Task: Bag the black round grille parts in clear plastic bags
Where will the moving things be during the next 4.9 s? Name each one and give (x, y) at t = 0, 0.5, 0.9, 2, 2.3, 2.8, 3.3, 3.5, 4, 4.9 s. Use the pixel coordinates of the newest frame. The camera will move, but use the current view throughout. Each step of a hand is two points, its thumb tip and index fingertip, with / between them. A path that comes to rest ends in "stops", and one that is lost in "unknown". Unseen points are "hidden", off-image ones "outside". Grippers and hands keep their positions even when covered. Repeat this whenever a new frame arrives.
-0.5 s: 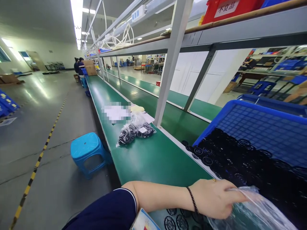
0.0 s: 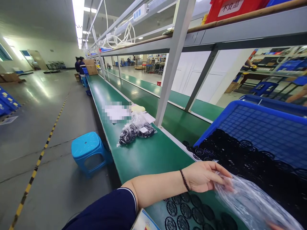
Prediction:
clear plastic bag: (254, 206) (250, 202) (193, 154) (201, 170) (201, 172) (199, 169) (200, 174) (201, 175) (196, 167) (197, 169)
small stack of black round grilles: hidden hidden (233, 223) (231, 218) (216, 186) (194, 173) (194, 174) (194, 174) hidden hidden
small stack of black round grilles: hidden hidden (224, 229) (224, 229) (224, 229) (224, 229) (208, 211) (215, 210) (193, 172) (194, 172)
left hand: (228, 186)/(234, 180) (223, 192)/(242, 199) (181, 155)/(186, 143) (196, 185)/(195, 158) (199, 191)/(198, 163) (197, 186)/(191, 156) (192, 181)/(194, 162) (192, 183)/(195, 164) (190, 177)/(188, 155) (192, 178)/(189, 156)

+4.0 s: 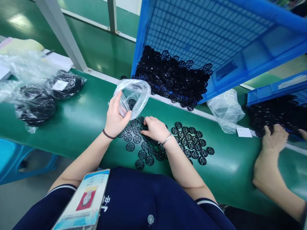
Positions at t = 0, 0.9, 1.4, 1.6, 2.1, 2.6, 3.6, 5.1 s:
left hand: (131, 109)/(122, 90) (133, 110)/(124, 90) (132, 110)/(121, 89) (129, 107)/(116, 87) (130, 108)/(121, 89) (132, 110)/(124, 90) (129, 108)/(123, 91) (123, 106)/(120, 91)
right hand: (143, 129)/(146, 124) (141, 123)/(139, 117) (139, 110)/(139, 107) (135, 129)/(139, 126) (135, 124)/(132, 118) (137, 115)/(136, 107) (135, 117)/(129, 108) (136, 111)/(134, 101)

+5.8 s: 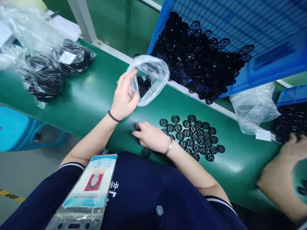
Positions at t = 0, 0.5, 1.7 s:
left hand: (139, 90)/(137, 70) (140, 91)/(141, 72) (142, 94)/(144, 75)
right hand: (141, 135)/(135, 133) (155, 97)/(153, 87) (164, 111)/(162, 105)

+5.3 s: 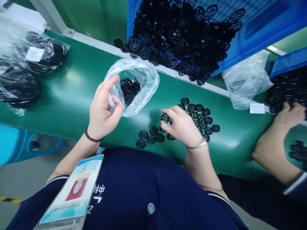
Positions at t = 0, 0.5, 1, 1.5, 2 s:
clear plastic bag: (133, 86) (138, 90) (137, 91) (137, 92) (134, 96)
small stack of black round grilles: (166, 118) (164, 126) (160, 135) (153, 128) hidden
left hand: (125, 102)/(118, 75) (131, 109)/(130, 81) (131, 112)/(128, 84) (131, 111)/(129, 84) (129, 114)/(122, 85)
right hand: (161, 121)/(159, 113) (166, 127)/(159, 124) (162, 135)/(160, 130) (158, 132)/(151, 128) (149, 140)/(150, 133)

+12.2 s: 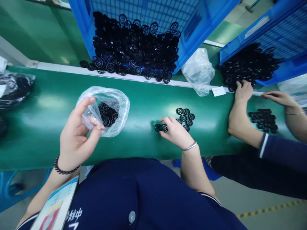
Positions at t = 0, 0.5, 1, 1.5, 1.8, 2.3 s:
clear plastic bag: (106, 111) (101, 115) (101, 113) (96, 116) (93, 115) (93, 116)
bunch of black round grilles: (185, 119) (185, 119) (178, 123) (140, 120) (136, 118) (136, 118)
left hand: (103, 124)/(89, 98) (98, 129)/(84, 102) (98, 127)/(85, 98) (90, 128)/(71, 101) (89, 124)/(68, 98) (90, 128)/(69, 101)
right hand: (162, 130)/(159, 123) (124, 120)/(118, 104) (177, 116)/(181, 107) (137, 115)/(140, 102) (149, 132)/(153, 126) (139, 132)/(138, 127)

